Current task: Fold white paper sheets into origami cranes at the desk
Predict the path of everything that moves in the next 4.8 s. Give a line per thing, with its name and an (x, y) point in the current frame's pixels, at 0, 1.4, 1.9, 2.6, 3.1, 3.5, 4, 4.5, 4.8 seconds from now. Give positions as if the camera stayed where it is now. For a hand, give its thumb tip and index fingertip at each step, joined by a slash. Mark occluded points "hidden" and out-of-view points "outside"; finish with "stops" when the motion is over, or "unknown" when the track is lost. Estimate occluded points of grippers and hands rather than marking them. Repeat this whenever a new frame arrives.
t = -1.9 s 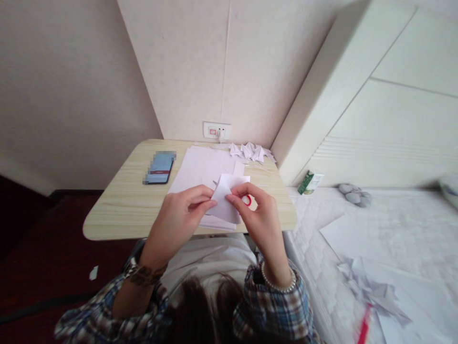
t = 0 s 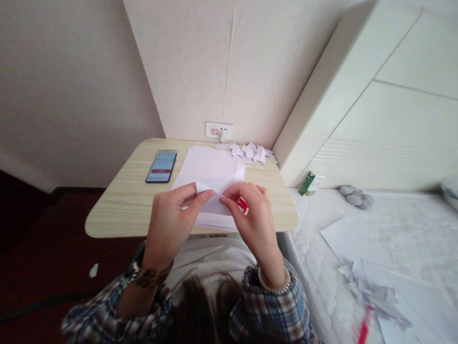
folded white origami paper: (219, 195) (208, 188) (214, 191) (214, 191) (215, 192) (221, 185) (206, 192) (212, 196) (214, 199)
left hand: (214, 190)/(214, 199) (209, 185)/(202, 176) (211, 188)/(201, 178) (163, 166)/(160, 165) (165, 166)/(161, 174) (200, 181)/(199, 175) (191, 181)/(188, 172) (214, 188)/(207, 181) (215, 188)/(213, 184)
right hand: (222, 198)/(224, 204) (227, 196)/(232, 209) (226, 200)/(236, 212) (229, 200)/(239, 212) (232, 198)/(239, 211) (233, 194)/(234, 202) (214, 221)/(226, 181) (225, 197)/(228, 202) (223, 199)/(226, 208)

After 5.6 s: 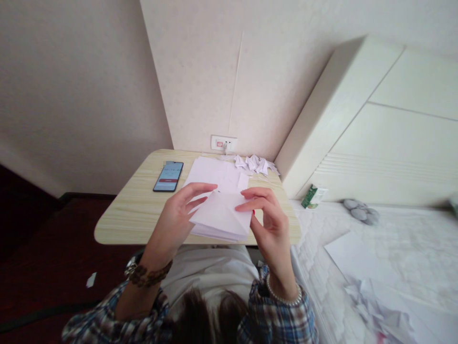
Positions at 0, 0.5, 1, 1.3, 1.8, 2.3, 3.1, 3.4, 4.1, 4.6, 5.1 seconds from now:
folded white origami paper: (223, 213) (225, 205) (225, 210) (219, 210) (214, 210) (215, 212) (217, 214) (221, 220) (229, 216) (234, 222) (236, 225)
left hand: (215, 203)/(216, 190) (223, 202)/(223, 199) (224, 209)/(222, 200) (219, 208)/(220, 197) (215, 200)/(217, 197) (217, 196)/(218, 197) (218, 199)/(220, 202) (221, 206)/(225, 206) (221, 206)/(230, 202) (221, 206)/(226, 198) (231, 211)/(228, 223)
right hand: (243, 209)/(237, 212) (238, 207)/(242, 193) (243, 205)/(243, 200) (232, 224)/(231, 195) (227, 234)/(223, 208) (222, 246)/(222, 209) (228, 234)/(224, 217) (230, 228)/(226, 226) (237, 211)/(241, 221) (241, 206)/(242, 218) (241, 205)/(244, 217)

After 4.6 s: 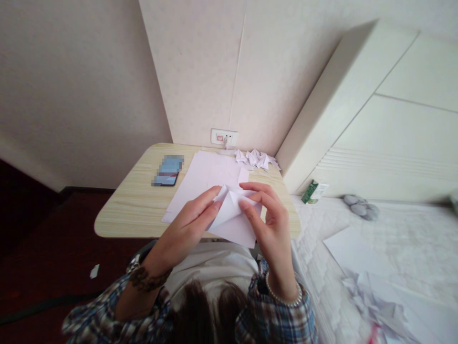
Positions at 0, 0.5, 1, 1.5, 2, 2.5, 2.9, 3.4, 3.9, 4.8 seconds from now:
folded white origami paper: (235, 216) (237, 219) (239, 223) (239, 225) (244, 228) (245, 226) (247, 222) (240, 217) (232, 222) (233, 225)
left hand: (222, 200)/(226, 192) (232, 205)/(229, 217) (233, 205)/(224, 225) (233, 205)/(222, 228) (237, 219)/(233, 226) (236, 217)/(228, 230) (231, 208)/(237, 208) (232, 214)/(235, 216) (226, 210)/(226, 216) (230, 207)/(228, 215)
right hand: (242, 200)/(243, 212) (242, 199)/(245, 211) (241, 199)/(243, 202) (242, 201)/(243, 206) (250, 199)/(250, 205) (255, 197)/(255, 204) (261, 196)/(262, 202) (255, 198)/(255, 205) (235, 210)/(239, 207) (230, 217)/(231, 216)

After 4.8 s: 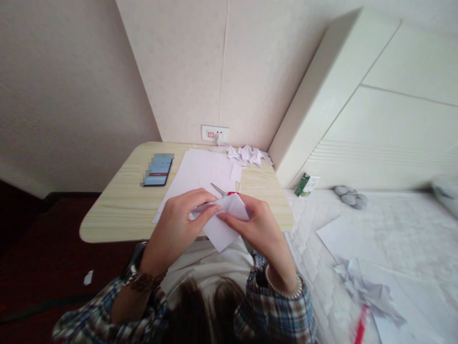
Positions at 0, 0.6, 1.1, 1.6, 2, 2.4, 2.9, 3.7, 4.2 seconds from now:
folded white origami paper: (223, 222) (221, 217) (216, 212) (231, 214) (235, 211) (223, 202) (226, 199) (219, 205) (220, 204)
left hand: (219, 204)/(217, 212) (212, 210)/(208, 214) (209, 208)/(206, 209) (204, 206)/(206, 204) (207, 202)/(215, 184) (214, 202)/(214, 200) (221, 202)/(211, 202) (208, 197)/(206, 179) (214, 205)/(216, 181)
right hand: (219, 214)/(221, 213) (242, 209)/(245, 214) (268, 196)/(269, 201) (238, 208)/(241, 214) (240, 202)/(238, 210) (257, 190)/(236, 195) (233, 199)/(229, 193) (235, 228)/(222, 222) (225, 215)/(226, 217)

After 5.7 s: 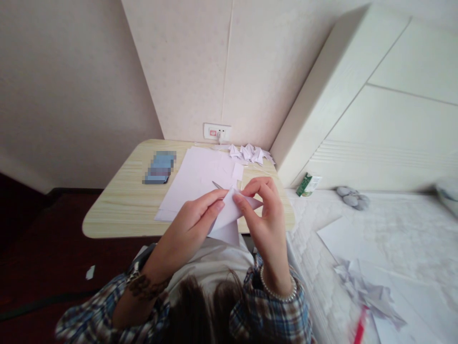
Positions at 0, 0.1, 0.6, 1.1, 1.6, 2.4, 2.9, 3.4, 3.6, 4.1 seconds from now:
folded white origami paper: (230, 215) (231, 215) (232, 213) (232, 213) (231, 212) (237, 212) (240, 212) (234, 199) (237, 195) (239, 193)
left hand: (230, 199)/(238, 193) (230, 200)/(240, 193) (234, 202)/(241, 196) (232, 203)/(239, 201) (229, 205)/(231, 200) (228, 213)/(231, 204) (226, 212)/(235, 210) (217, 198)/(216, 207) (219, 197)/(218, 207) (224, 205)/(218, 212)
right hand: (238, 193)/(242, 200) (239, 194)/(243, 201) (240, 193)/(245, 202) (240, 193)/(245, 202) (239, 193)/(242, 200) (253, 190)/(255, 197) (259, 189)/(260, 196) (234, 203)/(241, 188) (219, 206)/(223, 200) (225, 201)/(228, 200)

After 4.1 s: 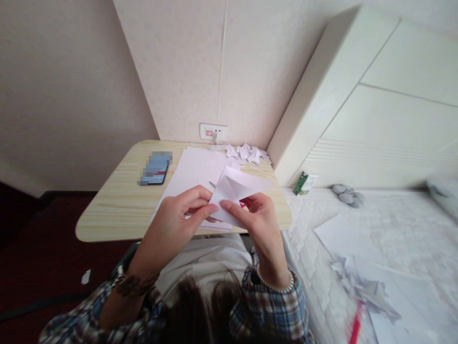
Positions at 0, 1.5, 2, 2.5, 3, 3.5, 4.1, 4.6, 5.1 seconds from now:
folded white origami paper: (235, 193) (230, 196) (254, 185) (236, 221) (202, 219) (209, 213) (223, 204) (254, 190) (224, 209)
left hand: (220, 205)/(213, 212) (228, 211)/(215, 217) (212, 202)/(206, 210) (208, 193)/(212, 198) (207, 199)/(205, 195) (214, 207)/(213, 192) (227, 207)/(215, 188) (217, 210)/(208, 205) (222, 201)/(215, 203)
right hand: (221, 201)/(224, 200) (231, 200)/(239, 209) (253, 190)/(257, 199) (236, 212)/(226, 212) (234, 196)/(232, 184) (221, 200)/(224, 205) (237, 191)/(241, 202) (273, 183)/(275, 194) (235, 195)/(238, 202)

